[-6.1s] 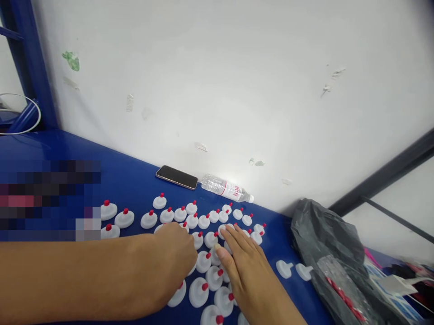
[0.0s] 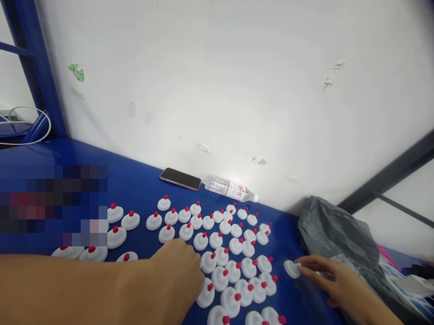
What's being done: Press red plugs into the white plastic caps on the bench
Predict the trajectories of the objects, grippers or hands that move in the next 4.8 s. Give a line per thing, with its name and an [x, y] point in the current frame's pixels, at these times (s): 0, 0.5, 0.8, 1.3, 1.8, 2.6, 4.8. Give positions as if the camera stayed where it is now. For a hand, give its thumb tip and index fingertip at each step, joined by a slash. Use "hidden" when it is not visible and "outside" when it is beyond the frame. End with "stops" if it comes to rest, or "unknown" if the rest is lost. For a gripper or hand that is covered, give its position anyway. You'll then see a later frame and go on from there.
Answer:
white plastic cap: [292, 268] [289, 270] [294, 248] [247, 243] [250, 241] [273, 243] hidden
right hand: [297, 267]/[294, 266] [292, 267]/[289, 270] [294, 244]/[297, 254] [239, 238]/[244, 219] [241, 239]/[248, 216] [256, 247]/[279, 225] [322, 251]/[315, 252]

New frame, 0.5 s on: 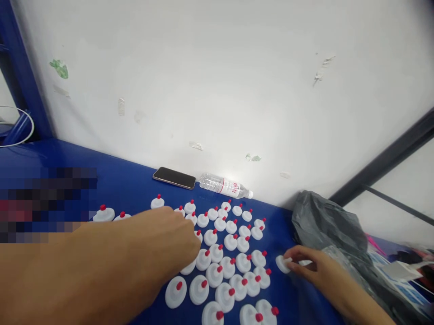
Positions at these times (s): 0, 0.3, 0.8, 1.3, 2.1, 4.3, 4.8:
white plastic cap: [283, 264] [287, 242] [239, 240] [241, 237] [262, 238] hidden hidden
white plastic cap: hidden [311, 264] [311, 264] [311, 264] [311, 264] [311, 264] [301, 259]
right hand: [285, 261]/[283, 263] [287, 238]/[290, 248] [230, 234]/[236, 216] [231, 236]/[240, 212] [246, 242]/[267, 220] [314, 244]/[308, 245] [298, 254]/[299, 260]

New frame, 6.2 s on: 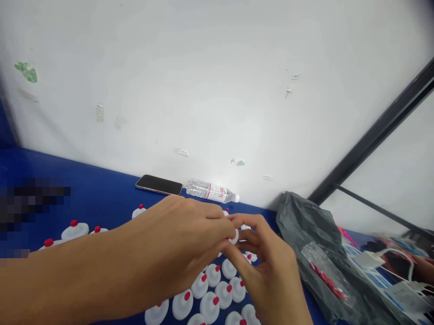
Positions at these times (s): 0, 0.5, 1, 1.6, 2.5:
white plastic cap: [233, 236] [242, 230] [243, 239] [242, 245] [238, 233]
left hand: [210, 238]/[219, 252] [229, 213]/[218, 233] [226, 230]/[205, 268] [223, 239]/[207, 278] unknown
right hand: [219, 237]/[225, 228] [231, 236]/[241, 215] [233, 247]/[241, 220] [233, 249]/[240, 230] [229, 238]/[233, 220]

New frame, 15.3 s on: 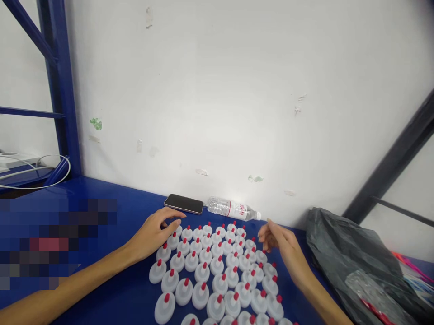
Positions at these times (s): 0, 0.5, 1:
white cap with red plug: [176, 229] [178, 230] [211, 245]
left hand: [182, 219]/[181, 216] [189, 226]/[186, 221] [199, 243]/[204, 245]
right hand: [268, 219]/[260, 238] [262, 219]/[254, 242] [232, 270]/[230, 234]

